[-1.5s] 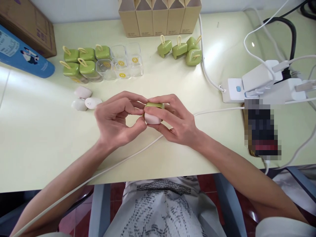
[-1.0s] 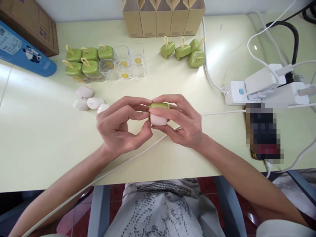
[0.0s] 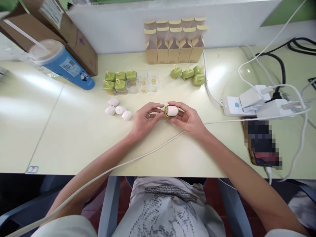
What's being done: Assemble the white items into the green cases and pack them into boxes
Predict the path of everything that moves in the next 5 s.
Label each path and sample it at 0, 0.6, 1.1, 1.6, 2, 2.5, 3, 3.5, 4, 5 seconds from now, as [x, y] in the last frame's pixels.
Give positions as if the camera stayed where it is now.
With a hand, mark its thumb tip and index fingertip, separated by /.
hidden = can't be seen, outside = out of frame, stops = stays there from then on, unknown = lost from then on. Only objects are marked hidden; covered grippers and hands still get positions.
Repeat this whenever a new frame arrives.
green lid with loop: [167, 111] [170, 108] [169, 110] [172, 107] [179, 102] [171, 106] [168, 107] [175, 105] [169, 113] [172, 111]
white egg-shaped item: [172, 111] [175, 108] [175, 109] [172, 113] [177, 108] [168, 111] [164, 112] [169, 107] [163, 113] [166, 112]
clear case with yellow sticker: [132, 86] [132, 86] [132, 89] [133, 99] [146, 106] [160, 113] [162, 116] [160, 112] [159, 113] [161, 113]
left hand: [165, 114]/[163, 107] [154, 108]/[155, 106] [137, 99]/[136, 101] [132, 102]/[135, 95] [148, 110]/[149, 99] [166, 118]/[162, 105] [157, 108]/[166, 107] [159, 108]/[163, 105] [158, 107]/[164, 110] [158, 108]/[164, 110]
right hand: [168, 120]/[166, 104] [175, 111]/[171, 100] [173, 112]/[171, 102] [171, 116]/[171, 102] [184, 100]/[178, 97] [176, 109]/[176, 101] [174, 111]/[170, 99] [177, 109]/[173, 96] [172, 117]/[167, 106] [173, 115]/[170, 104]

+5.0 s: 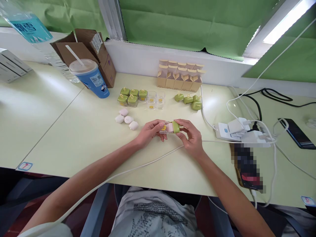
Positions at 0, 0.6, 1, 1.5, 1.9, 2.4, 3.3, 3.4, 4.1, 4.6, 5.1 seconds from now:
green lid with loop: [176, 127] [172, 129] [170, 129] [167, 128] [154, 108] [141, 85] [145, 94] [145, 93] [151, 93] stops
white egg-shaped item: [170, 128] [168, 129] [165, 130] [162, 129] [149, 112] hidden hidden hidden hidden hidden hidden
clear case with yellow sticker: [165, 128] [165, 129] [164, 130] [163, 131] [150, 112] hidden hidden hidden hidden hidden hidden
green lid with loop: [188, 99] [188, 99] [188, 99] [188, 99] [188, 99] [188, 99] [188, 99] [188, 99] [188, 99] [186, 100] [185, 108]
white egg-shaped item: [133, 125] [133, 125] [133, 125] [133, 125] [133, 125] [133, 125] [133, 125] [133, 125] [133, 125] [137, 124] [160, 118]
assembled green-lidded case: [143, 94] [143, 94] [143, 94] [143, 94] [143, 94] [143, 94] [144, 102] [144, 101] [150, 101] stops
left hand: [165, 123]/[168, 126] [165, 125]/[169, 128] [165, 127]/[170, 127] [165, 134]/[163, 126] [152, 115]/[148, 108] [129, 102]/[116, 89] [131, 103]/[126, 92] [132, 103]/[127, 91] [135, 105]/[131, 88] [139, 127]/[142, 122] [161, 124]/[163, 115]
right hand: [176, 131]/[174, 122] [172, 133]/[171, 124] [170, 136]/[172, 125] [167, 133]/[168, 127] [147, 117]/[154, 109] [142, 87]/[137, 82] [144, 108]/[141, 89] [145, 108]/[140, 89] [145, 102]/[146, 83] [186, 104]/[186, 91] [183, 108]/[185, 98]

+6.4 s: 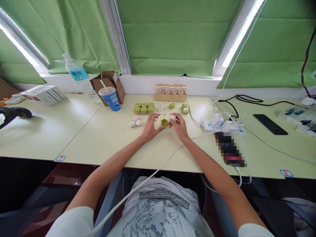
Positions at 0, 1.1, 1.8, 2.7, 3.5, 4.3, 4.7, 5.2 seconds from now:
white egg-shaped item: [172, 118] [168, 122] [168, 120] [167, 122] [166, 123] [165, 123] [164, 124] [163, 127]
left hand: [165, 125]/[161, 114] [165, 127]/[164, 121] [164, 126]/[163, 118] [165, 127]/[165, 119] [165, 128]/[166, 119] [163, 126]/[165, 118] [163, 126]/[166, 121] [162, 127]/[166, 124]
right hand: [169, 118]/[170, 115] [166, 126]/[167, 119] [169, 121]/[168, 117] [167, 121]/[166, 118] [168, 122]/[165, 119] [164, 126]/[161, 118] [160, 129]/[160, 120] [162, 129]/[160, 125]

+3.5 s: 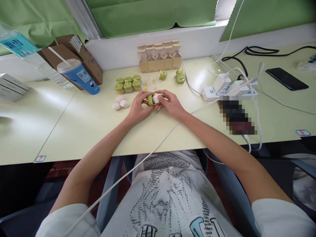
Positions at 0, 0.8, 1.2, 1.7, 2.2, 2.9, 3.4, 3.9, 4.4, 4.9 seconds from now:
green lid with loop: [151, 100] [151, 99] [151, 101] [157, 100] [160, 105] [158, 106] [152, 104] [148, 104] [154, 101] [159, 98]
white egg-shaped item: [157, 99] [155, 99] [154, 102] [154, 105] [156, 105] [153, 105] [152, 102] [152, 105] [153, 104] [153, 100]
left hand: [156, 106]/[156, 94] [152, 104]/[154, 93] [152, 104]/[155, 96] [152, 105]/[156, 100] [153, 104]/[155, 103] [151, 106]/[154, 105] [145, 99]/[148, 97] [149, 102]/[150, 100] unknown
right hand: [157, 96]/[154, 94] [152, 103]/[149, 94] [149, 108]/[148, 97] [152, 107]/[150, 103] [150, 110]/[150, 102] [149, 108]/[146, 104] [150, 107]/[145, 99] [151, 110]/[145, 101] [150, 109]/[146, 101] [149, 103]/[145, 98]

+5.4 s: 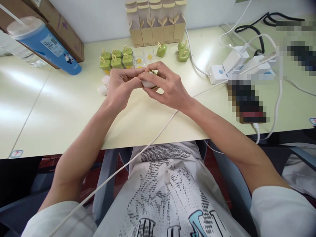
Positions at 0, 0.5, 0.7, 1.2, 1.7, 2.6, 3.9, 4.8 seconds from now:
green lid with loop: [153, 80] [148, 81] [153, 86] [152, 82] [150, 78] [150, 75] [165, 63] [154, 71]
white egg-shaped item: [149, 82] [150, 78] [153, 79] [157, 83] [156, 76] [157, 75] [165, 72] [151, 79]
clear case with yellow sticker: [139, 65] [139, 65] [139, 65] [139, 65] [139, 65] [139, 65] [147, 82] [146, 83]
left hand: [148, 82]/[153, 79] [150, 80]/[149, 67] [153, 84]/[150, 71] [157, 88]/[151, 80] [154, 86]/[149, 76] [149, 80]/[146, 82] [148, 85]/[152, 83] [153, 87]/[151, 70]
right hand: [146, 86]/[137, 78] [148, 80]/[139, 68] [150, 71]/[145, 73] [152, 69]/[151, 72] [149, 79]/[150, 72] [149, 78]/[153, 71] [163, 59]/[167, 60] [151, 73]/[152, 67]

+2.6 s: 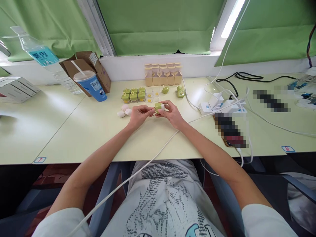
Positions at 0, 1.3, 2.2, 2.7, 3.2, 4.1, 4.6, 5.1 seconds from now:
green lid with loop: [158, 107] [168, 101] [160, 105] [159, 107] [158, 106] [158, 106] [158, 107] [156, 78]
white egg-shaped item: [162, 107] [168, 105] [158, 110] [156, 109] [154, 109] hidden hidden hidden
clear case with yellow sticker: [149, 99] [155, 111] [154, 112] [155, 110] [154, 109] [158, 110] [158, 111] [156, 82]
left hand: [157, 111]/[154, 111] [156, 113]/[158, 112] [159, 115]/[158, 104] [160, 113]/[158, 103] [159, 113]/[154, 101] [158, 113]/[156, 104] [156, 112]/[157, 104] [146, 111]/[149, 105]
right hand: [157, 110]/[160, 104] [167, 99]/[170, 98] [159, 107]/[159, 102] [156, 110]/[157, 103] [160, 105]/[159, 104] [157, 113]/[158, 104] [156, 114]/[159, 105] [154, 84]/[152, 77]

